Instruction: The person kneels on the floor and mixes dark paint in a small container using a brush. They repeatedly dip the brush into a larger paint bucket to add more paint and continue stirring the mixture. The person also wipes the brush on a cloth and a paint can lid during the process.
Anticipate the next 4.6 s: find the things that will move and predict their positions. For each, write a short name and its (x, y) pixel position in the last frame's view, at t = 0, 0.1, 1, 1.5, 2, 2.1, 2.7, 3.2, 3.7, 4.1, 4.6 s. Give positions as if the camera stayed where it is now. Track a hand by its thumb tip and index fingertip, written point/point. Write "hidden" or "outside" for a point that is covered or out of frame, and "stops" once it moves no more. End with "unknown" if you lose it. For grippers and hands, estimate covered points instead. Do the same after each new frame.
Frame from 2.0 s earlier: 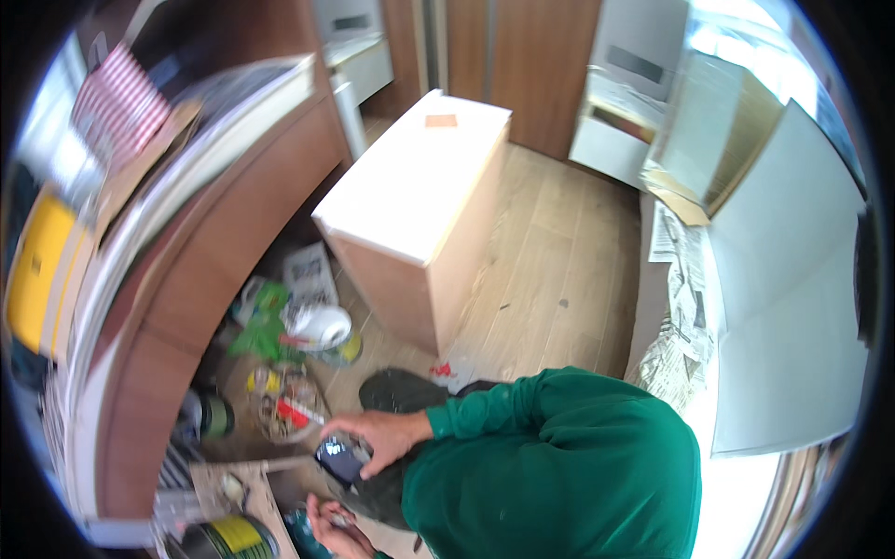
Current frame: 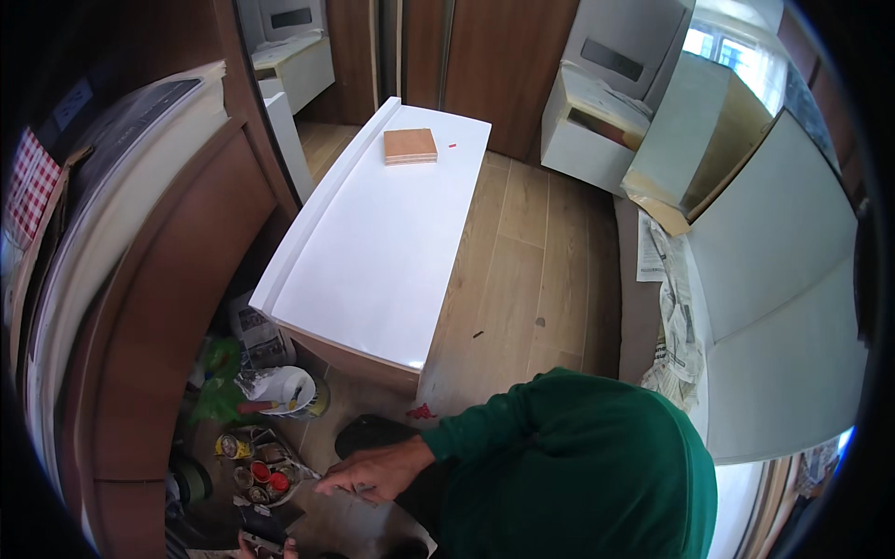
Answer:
small dark paint mixing tray: (263, 528) (269, 528) (272, 526) (274, 525) (275, 521) (275, 520) (276, 510) (278, 514) (277, 510) (275, 509) (254, 537)
thin silver paintbrush: (333, 482) (328, 480) (325, 466) (328, 463) (328, 461) (328, 459) (326, 452) (300, 483) (296, 469) (294, 450) (305, 459)
left hand: (278, 543)/(244, 530) (283, 542)/(248, 531) (293, 541)/(254, 531) (287, 540)/(256, 528) (268, 540)/(255, 523) (271, 540)/(256, 523) (309, 530)/(253, 524) (311, 528)/(253, 523) (311, 525)/(253, 521) (310, 523)/(254, 522) (286, 546)/(244, 555)
right hand: (364, 504)/(315, 488) (347, 495)/(315, 487) (322, 479)/(317, 475) (324, 475)/(322, 473) (324, 473)/(320, 470) (324, 473)/(320, 470) (330, 457)/(317, 455) (299, 493)/(290, 489) (290, 476)/(288, 476) (289, 443)/(290, 448) (307, 455)/(299, 457)

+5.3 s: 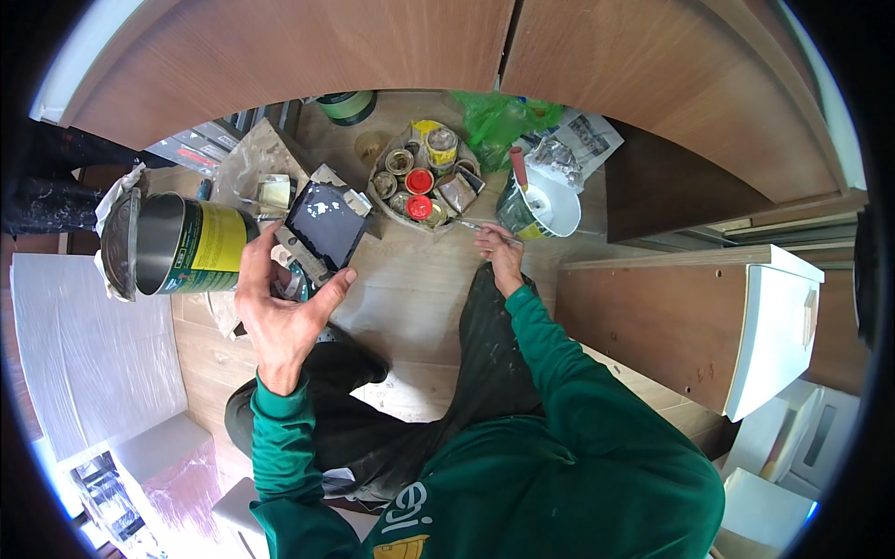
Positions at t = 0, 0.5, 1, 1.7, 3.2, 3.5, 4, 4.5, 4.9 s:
small dark paint mixing tray: (323, 226) (325, 231) (326, 234) (336, 230) (402, 244) (404, 247) (404, 250) (439, 219) (484, 207)
thin silver paintbrush: (485, 232) (479, 239) (476, 243) (491, 256) hidden (552, 203) (569, 215) (581, 235) (594, 259)
blue-handled paintbrush: hidden hidden hidden hidden hidden hidden hidden (549, 213) (577, 227)
left hand: (344, 276)/(281, 226) (342, 281)/(287, 232) (342, 281)/(289, 232) (347, 283)/(297, 232) (402, 296)/(364, 227) (404, 297)/(367, 227) (403, 304)/(364, 234) (436, 264)/(404, 203) (486, 237)/(457, 192)
right hand: (485, 231)/(480, 225) (476, 236)/(472, 231) (476, 242)/(471, 236) (504, 241)/(492, 246) (533, 197)/(537, 195) (538, 196)/(540, 196) (540, 193)/(541, 195) (559, 223)/(564, 226) (587, 259)/(590, 256)

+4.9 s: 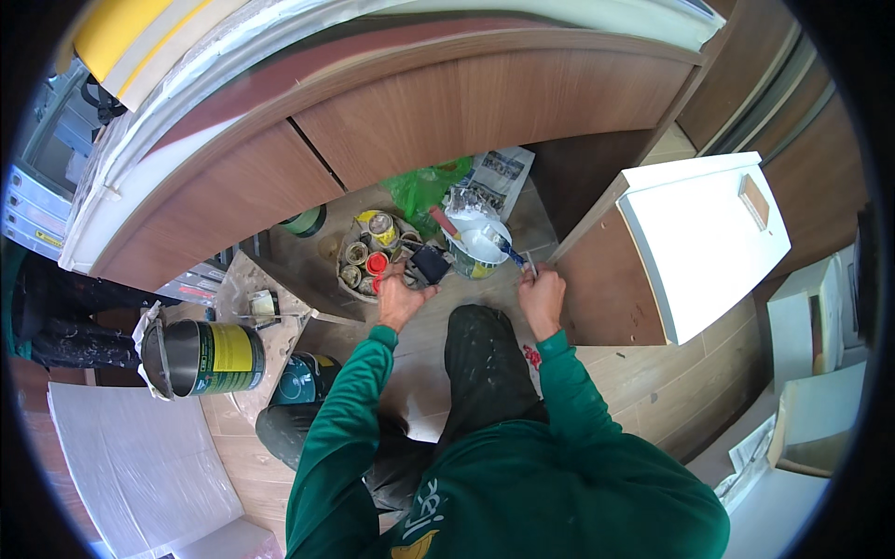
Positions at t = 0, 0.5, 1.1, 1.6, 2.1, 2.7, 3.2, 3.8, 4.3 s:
small dark paint mixing tray: (427, 266) (439, 252) (426, 270) (420, 274) stops
thin silver paintbrush: (533, 268) (553, 279) (548, 291) (548, 299) (551, 304) (558, 289) (568, 269) (563, 275) (575, 276)
blue-handled paintbrush: (506, 249) (495, 255) (480, 268) (471, 274) (469, 274) (473, 261) (479, 248) (479, 266) (481, 261)
left hand: (436, 289)/(402, 261) (443, 284)/(413, 241) (425, 305)/(396, 253) (421, 307)/(390, 256) (422, 308)/(386, 264) (425, 310)/(390, 262) (420, 311)/(387, 259) stops
right hand: (525, 271)/(530, 267) (541, 271)/(538, 261) (546, 288)/(525, 268) (542, 292)/(518, 273) (538, 292)/(516, 272) (542, 275)/(524, 260) (536, 254)/(531, 243) (539, 266)/(527, 254) (544, 263)/(532, 248)

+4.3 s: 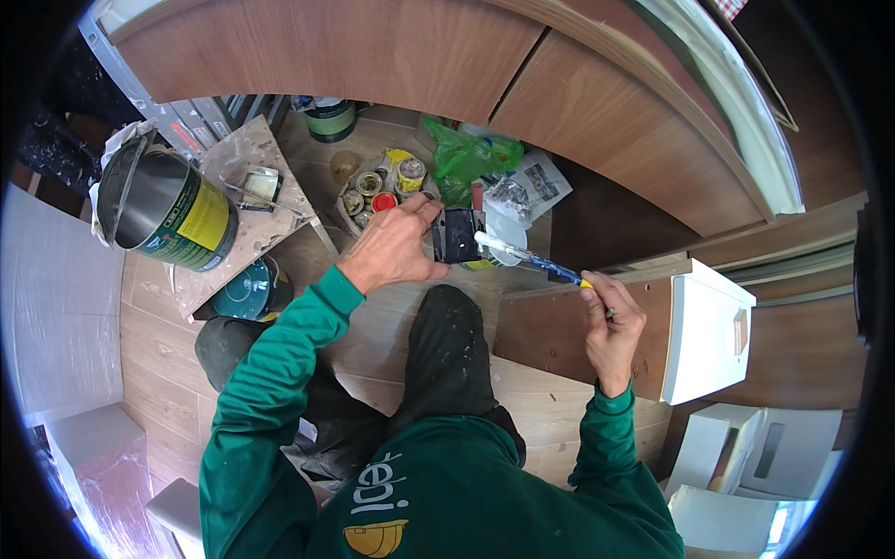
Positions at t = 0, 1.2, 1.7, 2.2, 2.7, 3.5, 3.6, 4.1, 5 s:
small dark paint mixing tray: (457, 235) (453, 234) (438, 228) (397, 227) (376, 239) (386, 235) (390, 236) (394, 231) (397, 232)
thin silver paintbrush: (608, 314) (604, 322) (583, 320) (560, 295) (539, 272) (484, 279) (481, 276) (449, 295) (453, 278)
blue-handled paintbrush: (533, 260) (532, 256) (519, 260) (506, 244) hidden hidden hidden hidden hidden
left hand: (440, 268)/(433, 203) (437, 268)/(429, 204) (428, 262)/(413, 198) (392, 268)/(367, 205) (374, 284)/(339, 221) (381, 280)/(352, 216) (383, 280)/(354, 216) (395, 277)/(360, 217) (399, 275)/(364, 219)
right hand: (587, 291)/(585, 274) (583, 293)/(581, 276) (567, 295)/(566, 284) (519, 253)/(523, 261) (546, 236)/(516, 241) (476, 269)/(466, 261) (475, 272)/(467, 263) (440, 288)/(438, 267) (446, 278)/(442, 259)

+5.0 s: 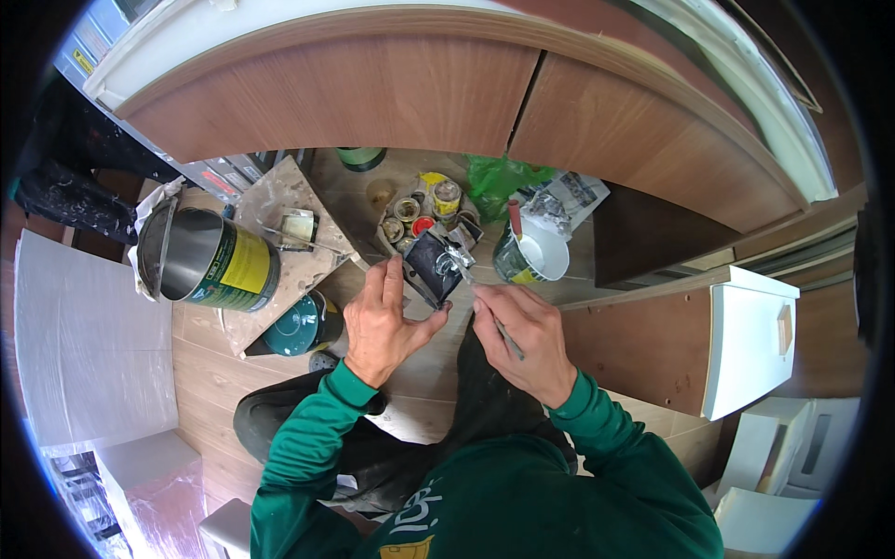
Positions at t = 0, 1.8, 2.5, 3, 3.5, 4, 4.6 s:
small dark paint mixing tray: (434, 266) (444, 269) (441, 263) (454, 262) (463, 267) (461, 267) (469, 274)
thin silver paintbrush: (489, 310) (478, 325) (503, 318) (526, 292) (529, 296) (526, 290) (530, 300)
left hand: (439, 306)/(399, 256) (444, 311)/(407, 257) (445, 307)/(407, 248) (457, 307)/(422, 246) (463, 316)/(432, 250) (463, 315)/(436, 249) (464, 321)/(443, 257)
right hand: (483, 310)/(478, 292) (480, 313)/(473, 294) (492, 321)/(486, 301) (514, 292)/(509, 281) (517, 287)/(509, 278) (520, 295)/(512, 281) (525, 302)/(512, 286)

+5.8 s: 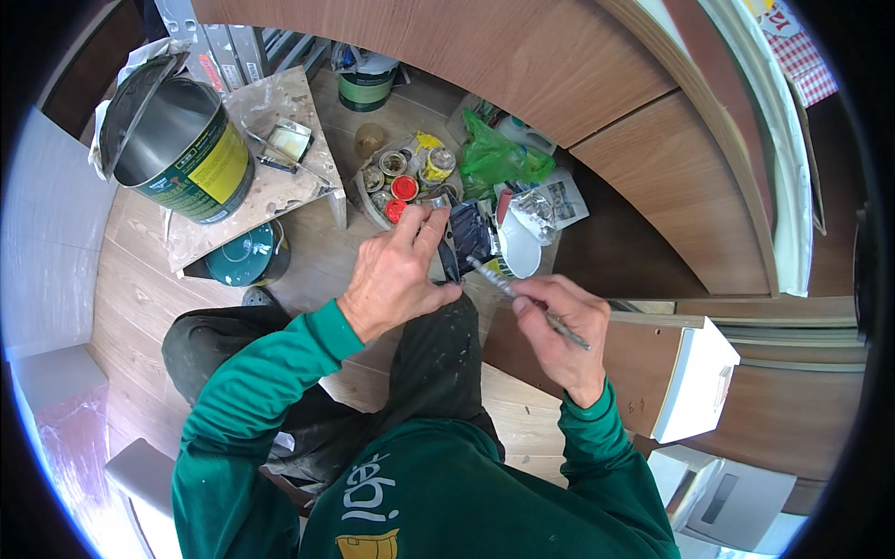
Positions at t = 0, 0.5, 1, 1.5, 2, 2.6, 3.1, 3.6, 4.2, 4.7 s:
small dark paint mixing tray: (468, 238) (466, 234) (465, 234) (464, 229) (467, 232) (483, 235) (474, 258) (478, 290) (450, 288) (479, 280)
thin silver paintbrush: (527, 303) (522, 313) (521, 303) (517, 305) (512, 292) (560, 314) (552, 339) (574, 389) (549, 397) (563, 372)
left hand: (449, 286)/(443, 211) (450, 283)/(439, 206) (448, 284)/(437, 208) (451, 279)/(436, 205) (452, 280)/(443, 206) (473, 277)/(457, 207) (470, 301)/(453, 241) (468, 337)/(448, 264) (440, 333)/(423, 259) (464, 321)/(452, 251)
right hand: (523, 299)/(519, 283) (521, 303)/(519, 288) (514, 295)/(513, 281) (520, 289)/(515, 276) (518, 282)/(511, 268) (550, 315)/(550, 299) (540, 345)/(546, 329) (571, 395)/(574, 380) (549, 401)/(551, 385) (562, 372)/(565, 357)

